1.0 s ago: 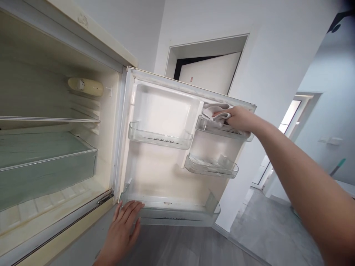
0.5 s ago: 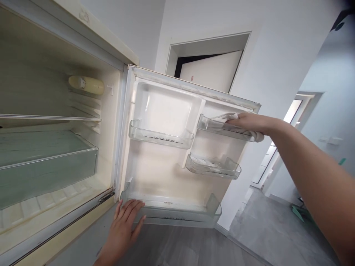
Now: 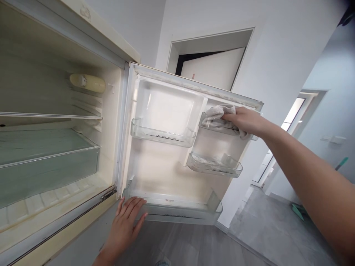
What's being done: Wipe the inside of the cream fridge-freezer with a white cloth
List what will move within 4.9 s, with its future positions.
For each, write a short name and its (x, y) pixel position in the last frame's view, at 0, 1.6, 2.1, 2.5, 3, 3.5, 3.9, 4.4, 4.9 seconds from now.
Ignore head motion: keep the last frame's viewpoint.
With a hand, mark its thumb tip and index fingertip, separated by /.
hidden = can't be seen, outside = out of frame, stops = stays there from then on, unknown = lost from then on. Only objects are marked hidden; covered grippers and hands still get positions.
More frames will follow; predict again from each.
white cloth: (221, 118) hidden (267, 128) (260, 129) (207, 121) (248, 136) (245, 148) (204, 142) (206, 142)

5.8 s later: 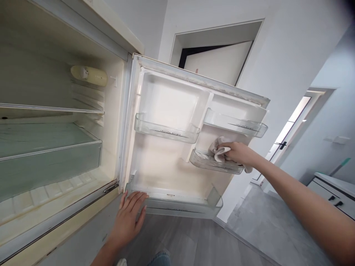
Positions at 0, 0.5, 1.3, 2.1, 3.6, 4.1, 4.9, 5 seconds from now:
white cloth: (222, 151) (205, 152) (292, 160) (209, 154) (207, 171) (201, 168) (190, 178) (189, 173)
right hand: (226, 153)/(217, 154) (209, 155)/(198, 152) (293, 156)/(298, 154) (200, 176)/(192, 164) (209, 169)/(212, 163) (202, 165)/(205, 159) (183, 183)/(186, 174) (180, 179)/(183, 168)

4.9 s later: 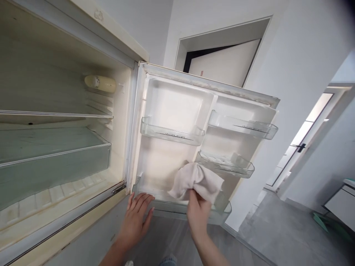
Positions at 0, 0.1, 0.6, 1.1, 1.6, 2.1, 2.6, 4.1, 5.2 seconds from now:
white cloth: (196, 182) (195, 176) (160, 159) (155, 156) (149, 173) (147, 176) (160, 161) (151, 185) (155, 166)
right hand: (188, 187)/(191, 178) (185, 182)/(189, 172) (164, 166)/(162, 156) (158, 164)/(154, 156) (155, 176)/(149, 172) (151, 182)/(146, 177) (166, 168)/(160, 160) (156, 185)/(150, 183) (170, 169)/(160, 161)

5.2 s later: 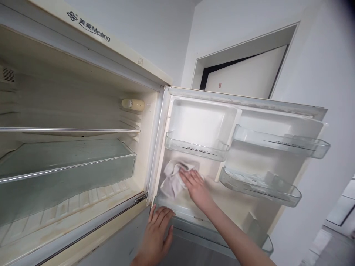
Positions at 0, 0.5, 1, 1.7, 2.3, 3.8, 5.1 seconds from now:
white cloth: (176, 178) (203, 196) (207, 196) (217, 194) (207, 197) (224, 195) (240, 210)
right hand: (191, 183)/(181, 174) (219, 198)/(204, 189) (218, 200)/(205, 192) (229, 197)/(219, 184) (223, 201)/(209, 193) (233, 200)/(229, 189) (253, 213)/(243, 206)

